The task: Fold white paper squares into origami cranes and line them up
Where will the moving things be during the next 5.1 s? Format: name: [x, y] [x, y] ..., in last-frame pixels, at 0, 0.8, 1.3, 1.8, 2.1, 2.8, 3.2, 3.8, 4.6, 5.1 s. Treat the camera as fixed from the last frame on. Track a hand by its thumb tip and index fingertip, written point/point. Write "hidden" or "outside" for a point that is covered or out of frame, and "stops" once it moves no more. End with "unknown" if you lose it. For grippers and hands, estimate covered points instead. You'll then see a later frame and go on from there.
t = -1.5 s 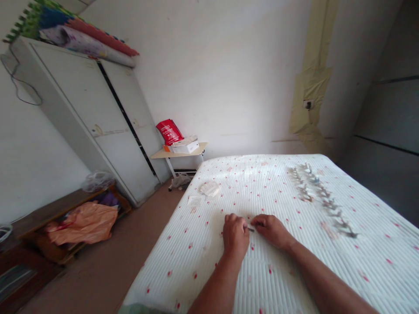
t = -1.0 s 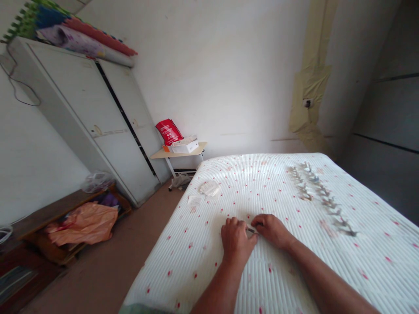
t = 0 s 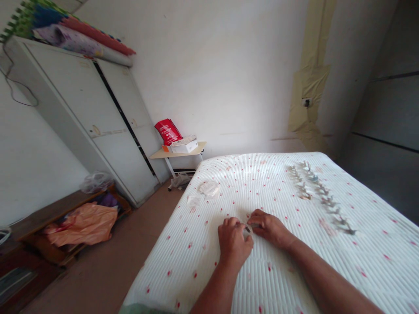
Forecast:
small folded white origami paper: [247, 229] [243, 229] [238, 227] [237, 229] [238, 230] stops
left hand: [249, 237]/[247, 228] [240, 234]/[245, 232] [236, 233]/[242, 233] [232, 235]/[240, 233] [236, 235]/[239, 237] [236, 234]/[239, 235] [236, 233]/[239, 237] [234, 234]/[239, 234] [234, 233]/[237, 234] [233, 231]/[236, 232]
right hand: [255, 228]/[248, 228] [250, 230]/[245, 234] [250, 231]/[243, 232] [245, 232]/[243, 235] [244, 232]/[246, 237] [244, 231]/[241, 237] [245, 232]/[241, 237] [247, 229]/[245, 235] [248, 229]/[246, 232] [249, 229]/[247, 231]

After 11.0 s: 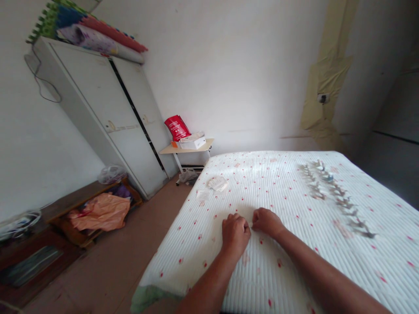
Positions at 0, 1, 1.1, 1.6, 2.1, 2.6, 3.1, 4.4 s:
left hand: [245, 228]/[246, 230] [244, 225]/[246, 227] [244, 226]/[246, 227] [246, 227]/[247, 228] [248, 226]/[249, 228] [262, 233]/[253, 226] [257, 234]/[251, 227] [248, 230]/[251, 226]

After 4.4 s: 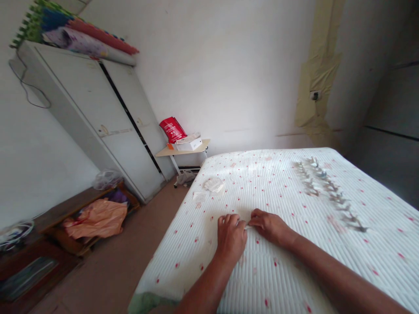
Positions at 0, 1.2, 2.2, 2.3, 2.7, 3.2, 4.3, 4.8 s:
right hand: [256, 226]/[249, 229] [257, 229]/[248, 225] [256, 225]/[252, 228] [256, 225]/[252, 227] [255, 225]/[252, 226] [257, 226]/[253, 226] [254, 222]/[254, 222] [255, 223]/[255, 221]

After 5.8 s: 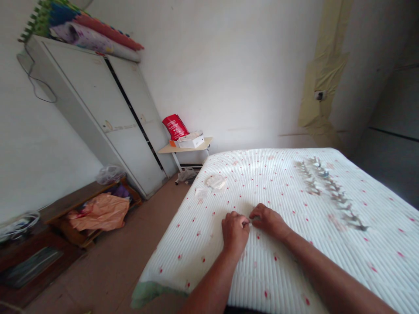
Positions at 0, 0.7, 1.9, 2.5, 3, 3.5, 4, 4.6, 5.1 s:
right hand: [257, 222]/[251, 220] [258, 222]/[253, 223] [258, 223]/[254, 225] [254, 224]/[253, 226] [257, 227]/[256, 231] [259, 225]/[257, 231] [256, 224]/[257, 230] [255, 220]/[253, 225] [255, 219]/[255, 224]

